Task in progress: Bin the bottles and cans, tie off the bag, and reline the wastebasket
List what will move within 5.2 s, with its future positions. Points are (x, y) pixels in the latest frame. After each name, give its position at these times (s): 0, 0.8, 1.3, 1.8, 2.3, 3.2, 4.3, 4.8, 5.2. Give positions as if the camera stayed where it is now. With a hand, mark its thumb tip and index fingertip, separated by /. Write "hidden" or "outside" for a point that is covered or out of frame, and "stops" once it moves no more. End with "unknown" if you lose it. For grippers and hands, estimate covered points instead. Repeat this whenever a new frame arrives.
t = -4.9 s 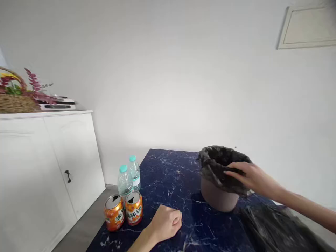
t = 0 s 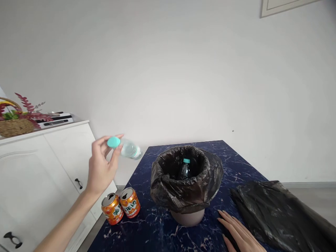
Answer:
clear bottle with teal cap: (127, 148) (179, 161) (182, 162) (181, 162) (177, 157) stops
orange soda can: (113, 209) (113, 209) (113, 209) (113, 209) (113, 209) (147, 149) (195, 172) stops
orange soda can: (130, 203) (130, 203) (130, 203) (130, 203) (130, 203) (130, 203) (134, 202) (138, 154) (180, 164)
left hand: (123, 147)/(114, 140) (186, 147)/(182, 144) (189, 153)/(185, 154) (181, 148)/(183, 144) (131, 182)/(125, 172) (144, 155)/(136, 135) (138, 192)/(128, 181) (140, 159)/(125, 144) (186, 169)/(188, 149)
right hand: (224, 237)/(215, 217) (225, 234)/(217, 218) (226, 234)/(218, 219) (228, 235)/(220, 220) (230, 238)/(222, 221) (229, 236)/(221, 222) stops

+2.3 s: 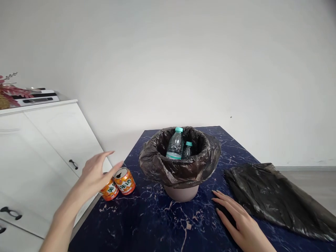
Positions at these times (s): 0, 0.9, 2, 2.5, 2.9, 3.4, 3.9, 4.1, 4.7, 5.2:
black trash bag: (180, 161) (180, 161) (180, 161) (180, 161) (180, 161) (180, 161) (174, 162) (172, 160) (167, 151) (176, 144)
orange soda can: (109, 190) (135, 122) (191, 152) (191, 152) (191, 152) (191, 152) (191, 152) (191, 152) (191, 152) hidden
orange soda can: (125, 181) (125, 181) (125, 182) (125, 130) (176, 142) (173, 147) stops
left hand: (120, 163)/(114, 152) (132, 130)/(121, 105) (130, 172)/(119, 162) (128, 135)/(110, 118) (181, 148)/(185, 128) (156, 129)/(152, 121) (146, 138)/(148, 137) (147, 129)/(144, 125) (131, 122)/(121, 114) (118, 134)/(109, 132)
right hand: (218, 212)/(211, 198) (218, 211)/(211, 199) (218, 211)/(211, 200) (218, 211)/(212, 201) (218, 210)/(211, 201) (218, 208)/(212, 200) (216, 136)/(213, 137) (208, 129)/(214, 127) (207, 131)/(209, 126) (261, 127)/(272, 120)

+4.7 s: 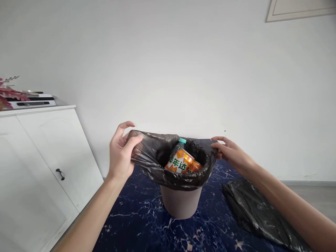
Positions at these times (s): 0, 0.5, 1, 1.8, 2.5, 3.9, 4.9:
black trash bag: (174, 165) (184, 158) (187, 160) (182, 151) (186, 157) (176, 157) (174, 159)
left hand: (143, 136)/(134, 128) (127, 146)/(118, 143) (145, 183)/(153, 142) (151, 118)/(155, 129) (186, 148)/(184, 162) (175, 126)/(175, 140) (191, 140)/(190, 149)
right hand: (209, 145)/(210, 141) (258, 145)/(267, 140) (236, 185)/(218, 162) (222, 116)/(219, 125) (185, 129)/(188, 140) (171, 137)/(177, 146) (170, 164)/(167, 160)

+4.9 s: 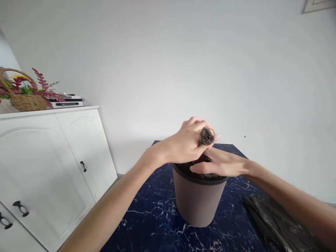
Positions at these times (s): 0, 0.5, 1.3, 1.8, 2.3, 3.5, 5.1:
black trash bag: (201, 160) (198, 156) (204, 159) (200, 160) (198, 159) (194, 158) (269, 157)
left hand: (216, 141)/(215, 151) (215, 162)/(186, 124) (195, 150)/(199, 156) (197, 128)/(207, 147) (196, 135)/(199, 141) (164, 162)/(168, 170) (175, 183)/(176, 184)
right hand: (191, 164)/(186, 160) (188, 136)/(184, 147) (212, 151)/(204, 157) (214, 144)/(199, 143) (212, 152)/(197, 151) (201, 164)/(206, 161) (289, 136)/(301, 140)

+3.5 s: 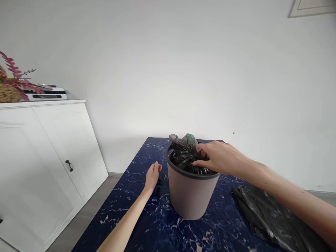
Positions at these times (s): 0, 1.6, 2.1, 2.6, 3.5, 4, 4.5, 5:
mauve plastic wastebasket: (192, 185) (192, 185) (192, 185) (192, 185) (169, 163) (160, 154) (153, 152) (146, 150)
black trash bag: (188, 155) (256, 152) (241, 163) (238, 166) (234, 166) stops
left hand: (158, 159)/(161, 167) (169, 180)/(169, 181) (169, 180)/(170, 181) (169, 180)/(170, 181) (149, 165)/(155, 166) (140, 169)/(141, 167) (161, 176)/(162, 174) (167, 175)/(167, 177)
right hand: (195, 160)/(200, 157) (274, 132)/(284, 135) (250, 148)/(258, 155) (253, 156)/(255, 159) unknown

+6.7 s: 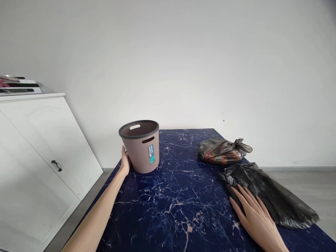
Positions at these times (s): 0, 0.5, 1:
mauve plastic wastebasket: (141, 146) (163, 156) (163, 156)
flat black trash bag: (264, 194) (249, 201) (219, 224)
left hand: (124, 145)/(136, 146) (149, 177)/(148, 182) (208, 214)/(196, 218)
right hand: (234, 204)/(231, 188) (231, 212)/(229, 204) (217, 202)/(220, 220)

